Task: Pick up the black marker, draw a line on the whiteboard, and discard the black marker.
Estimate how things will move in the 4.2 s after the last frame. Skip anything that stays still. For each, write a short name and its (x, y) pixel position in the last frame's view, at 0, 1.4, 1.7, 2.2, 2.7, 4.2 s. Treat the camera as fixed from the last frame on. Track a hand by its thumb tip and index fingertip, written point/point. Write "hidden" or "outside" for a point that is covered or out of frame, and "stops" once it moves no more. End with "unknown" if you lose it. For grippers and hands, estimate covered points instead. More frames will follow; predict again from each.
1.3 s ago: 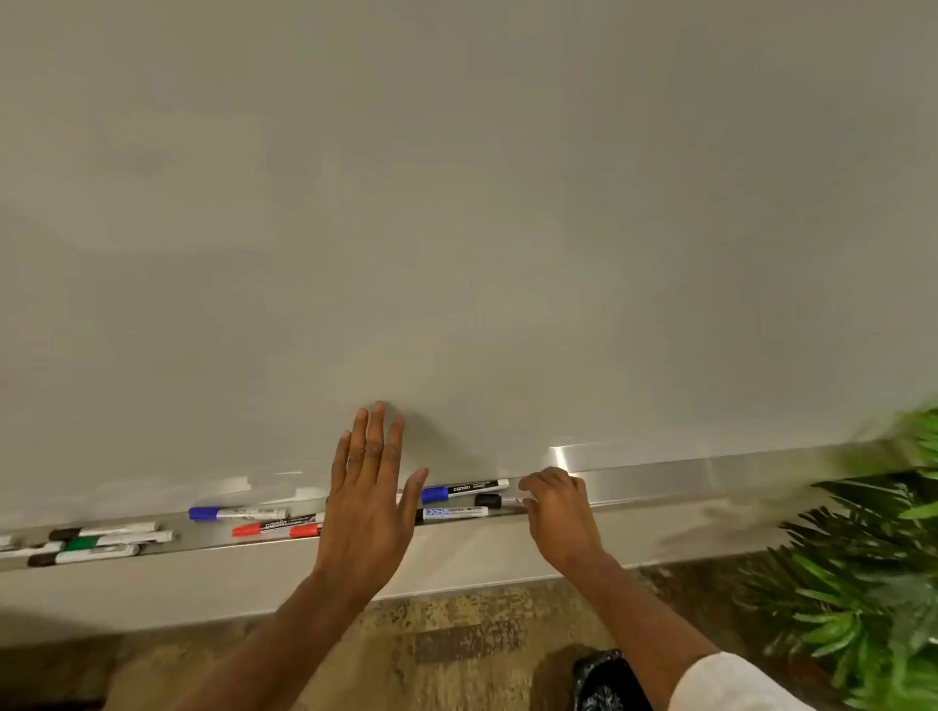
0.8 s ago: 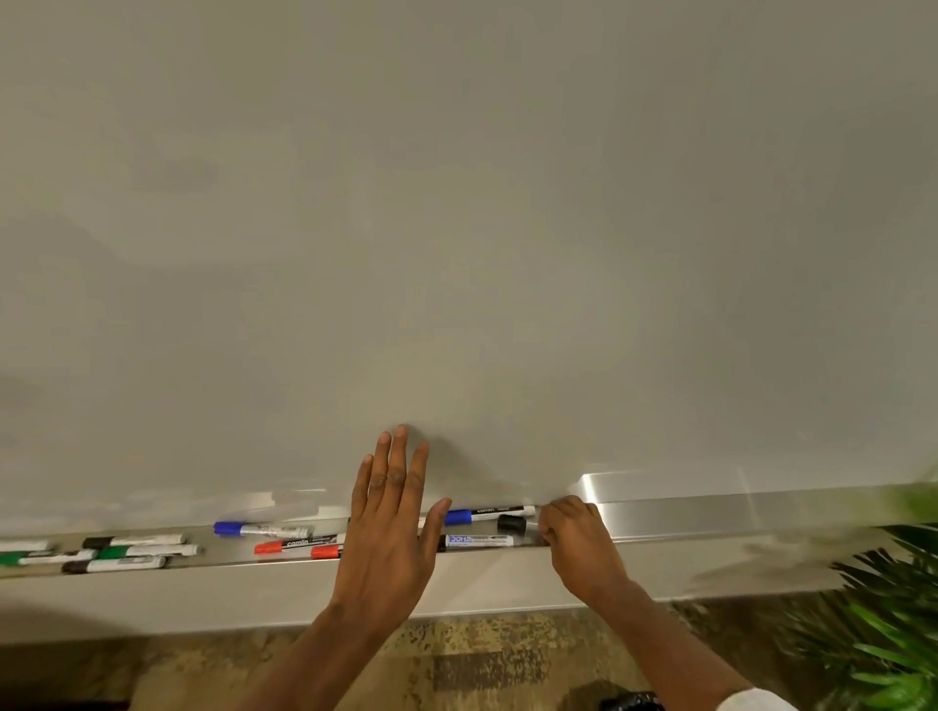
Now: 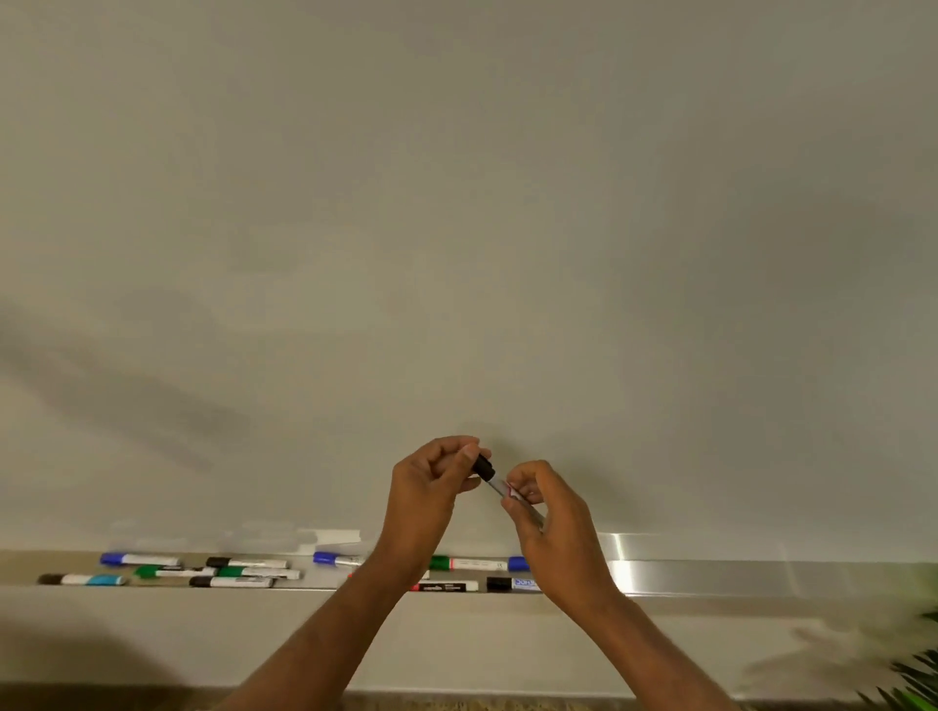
black-capped white marker with red label: (504, 491) (311, 421) (257, 255) outside outside (299, 375)
left hand: (469, 450)/(479, 443) (69, 223)/(126, 232) outside (76, 148)/(81, 97) (98, 152)/(111, 125) (200, 270)/(241, 249)
right hand: (507, 499)/(507, 487) (294, 406)/(258, 425) (240, 224)/(215, 182) outside outside (225, 368)/(215, 341)

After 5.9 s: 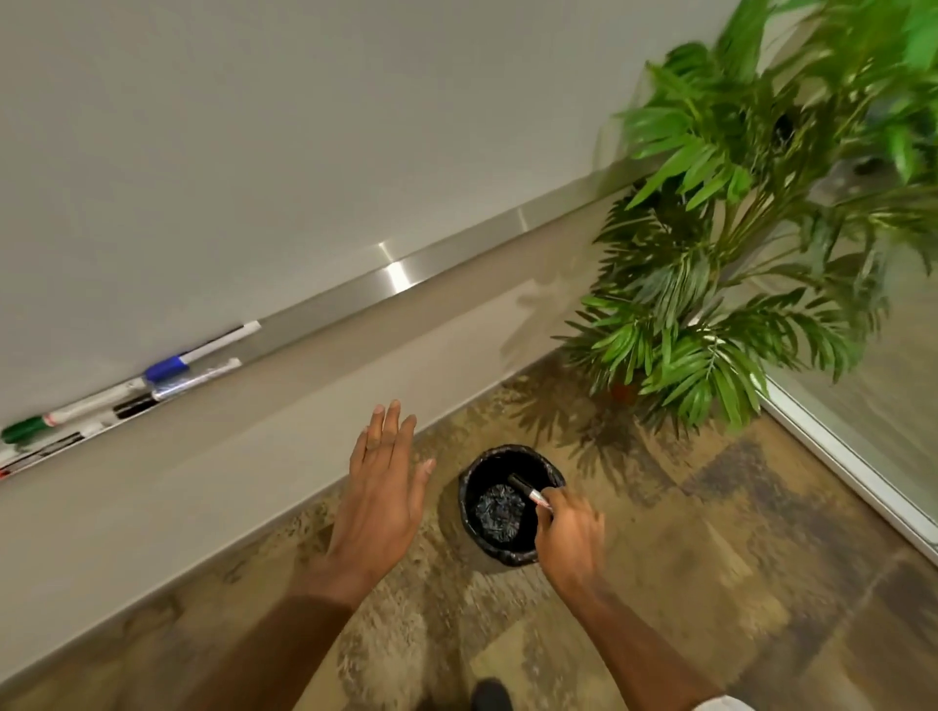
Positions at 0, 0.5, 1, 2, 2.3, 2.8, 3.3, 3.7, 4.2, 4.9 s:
black-capped white marker with red label: (539, 500) (523, 493) (500, 502) hidden hidden hidden hidden hidden hidden hidden
black-capped white marker with blue label: (177, 387) (177, 387) (177, 387) (177, 387) (177, 387) (177, 387) (161, 394) (175, 397) (79, 364) outside
left hand: (429, 460)/(411, 417) (442, 463)/(423, 426) (435, 471)/(413, 432) outside outside outside outside outside outside unknown
right hand: (544, 507)/(542, 496) (528, 497)/(524, 488) (530, 490)/(533, 476) outside (2, 441)/outside (142, 410)/(120, 388) (171, 407)/(149, 396) (166, 396)/(142, 385) (45, 371)/(21, 357) unknown

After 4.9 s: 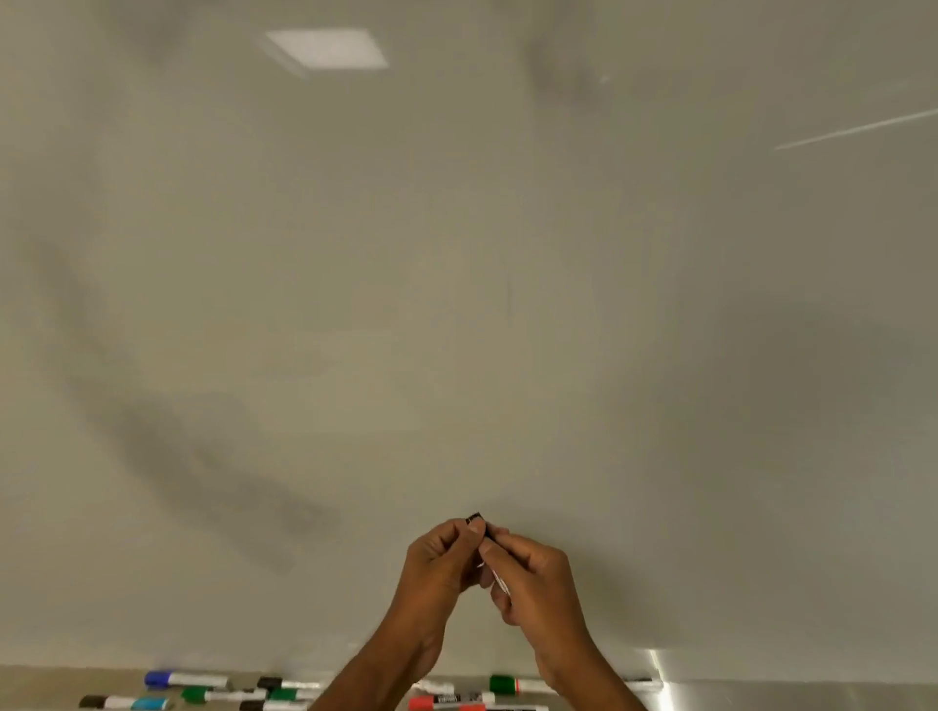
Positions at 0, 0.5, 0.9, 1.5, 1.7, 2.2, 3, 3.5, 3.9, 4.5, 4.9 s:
black-capped white marker with blue label: (492, 566) (452, 526) (479, 377) (495, 228) (501, 219) (536, 366) (300, 400) (32, 487) (28, 564) outside outside
left hand: (480, 523)/(503, 542) (366, 400)/(389, 399) (343, 315)/(330, 262) (361, 288)/(372, 274) (361, 288)/(365, 262) (359, 285)/(359, 247) (235, 350)/(259, 324) outside/(34, 410) outside/(31, 504) outside outside
right hand: (484, 542)/(470, 535) (438, 488)/(425, 460) (473, 382)/(464, 330) (476, 202)/(479, 210) (486, 199)/(491, 201) (521, 346)/(523, 358) (284, 399)/(255, 377) outside (18, 565)/(17, 552) (0, 653)/outside outside

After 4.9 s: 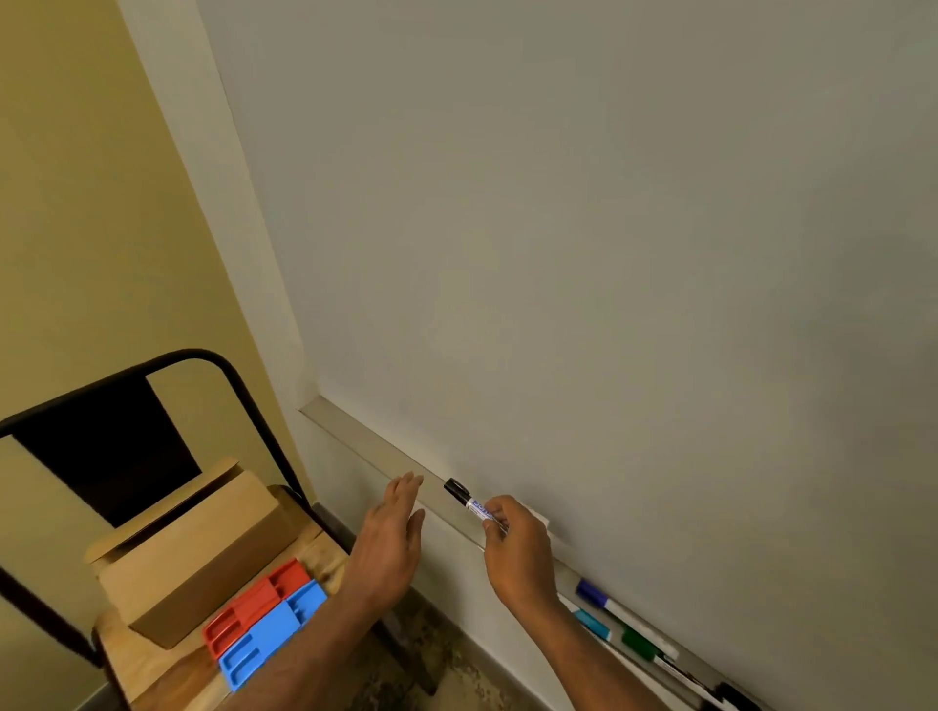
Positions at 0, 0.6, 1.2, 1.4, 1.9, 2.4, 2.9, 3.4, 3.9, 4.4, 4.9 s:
black-capped white marker with blue label: (481, 510) (442, 503) (439, 506) (440, 510) (440, 510) (440, 510) (440, 510) (440, 510) hidden hidden hidden
black-capped marker with teal and white barrel: (580, 616) (580, 616) (580, 616) (580, 616) (535, 582) (547, 557) (581, 538) outside hidden hidden hidden
left hand: (421, 509)/(419, 472) (406, 505)/(407, 468) (410, 505)/(412, 470) (421, 512)/(424, 478) (460, 535)/(462, 499) (478, 539)/(484, 509) (568, 509)/(585, 508) (910, 604)/(915, 613) unknown
right hand: (485, 521)/(480, 511) (449, 508)/(447, 496) (445, 506)/(443, 496) (481, 524)/(477, 510) (541, 576)/(539, 561) (548, 572)/(544, 549) (573, 533)/(568, 500) (915, 649)/(864, 648) unknown

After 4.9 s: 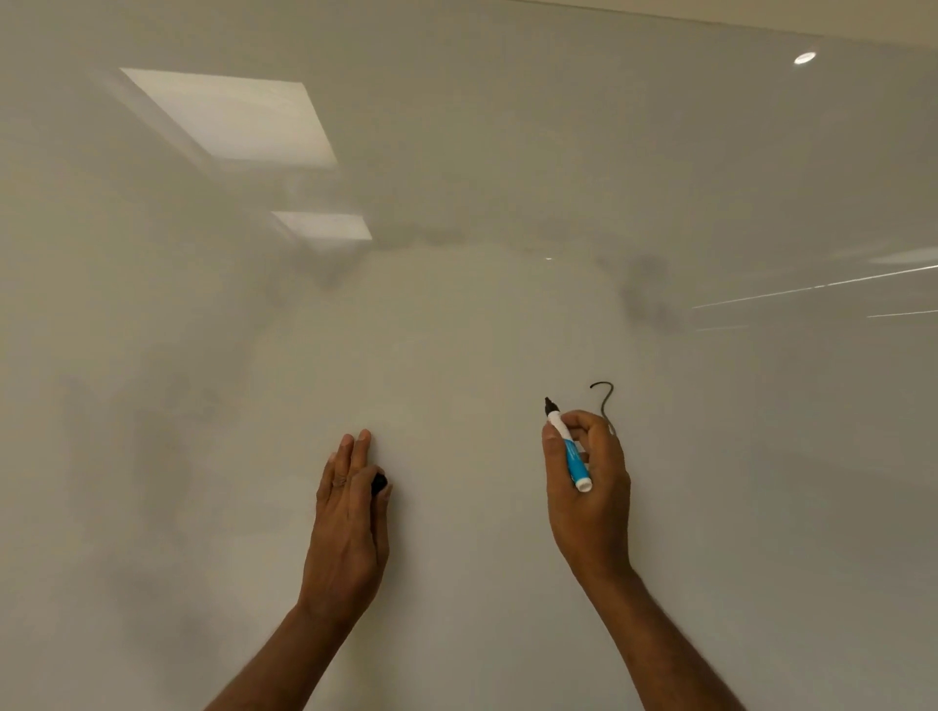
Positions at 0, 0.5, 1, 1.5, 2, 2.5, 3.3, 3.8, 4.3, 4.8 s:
black-capped marker with teal and white barrel: (569, 447) (598, 530) (508, 601) (537, 674) outside outside outside outside outside outside
left hand: (381, 490)/(386, 471) (383, 486)/(384, 476) (375, 497)/(390, 483) (461, 575)/(477, 550) (434, 672)/(456, 643) outside outside outside outside outside
right hand: (554, 432)/(562, 422) (578, 521)/(584, 510) (480, 610)/(476, 576) (515, 668)/(497, 630) outside outside outside outside outside outside

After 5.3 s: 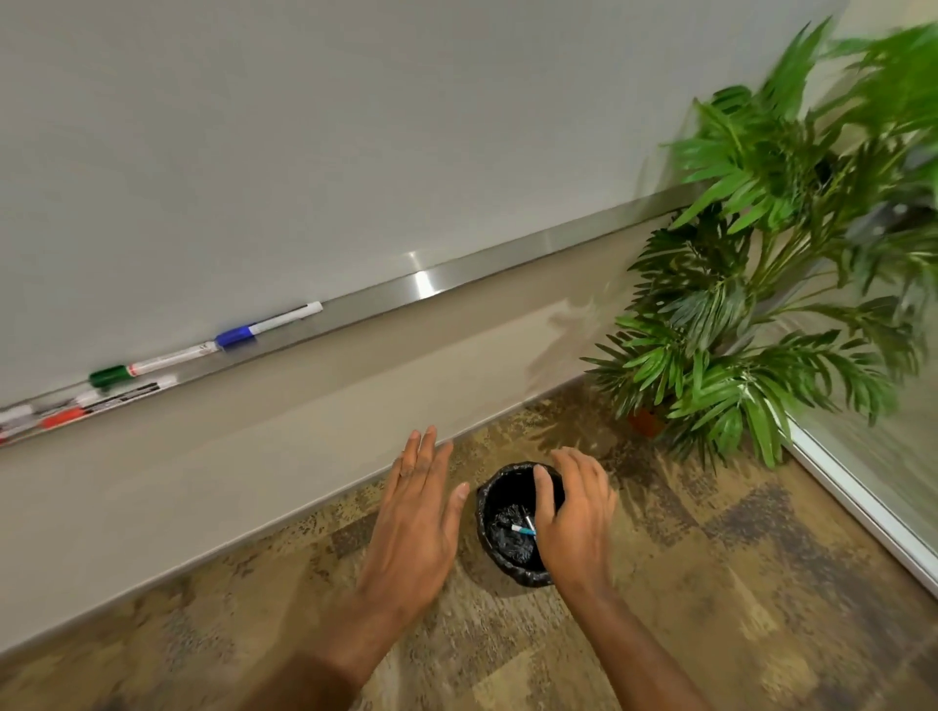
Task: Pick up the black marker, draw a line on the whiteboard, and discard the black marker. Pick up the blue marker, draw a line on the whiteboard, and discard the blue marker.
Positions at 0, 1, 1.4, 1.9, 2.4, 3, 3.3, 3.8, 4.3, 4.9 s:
right hand: (544, 473)/(551, 460) outside outside outside outside outside unknown

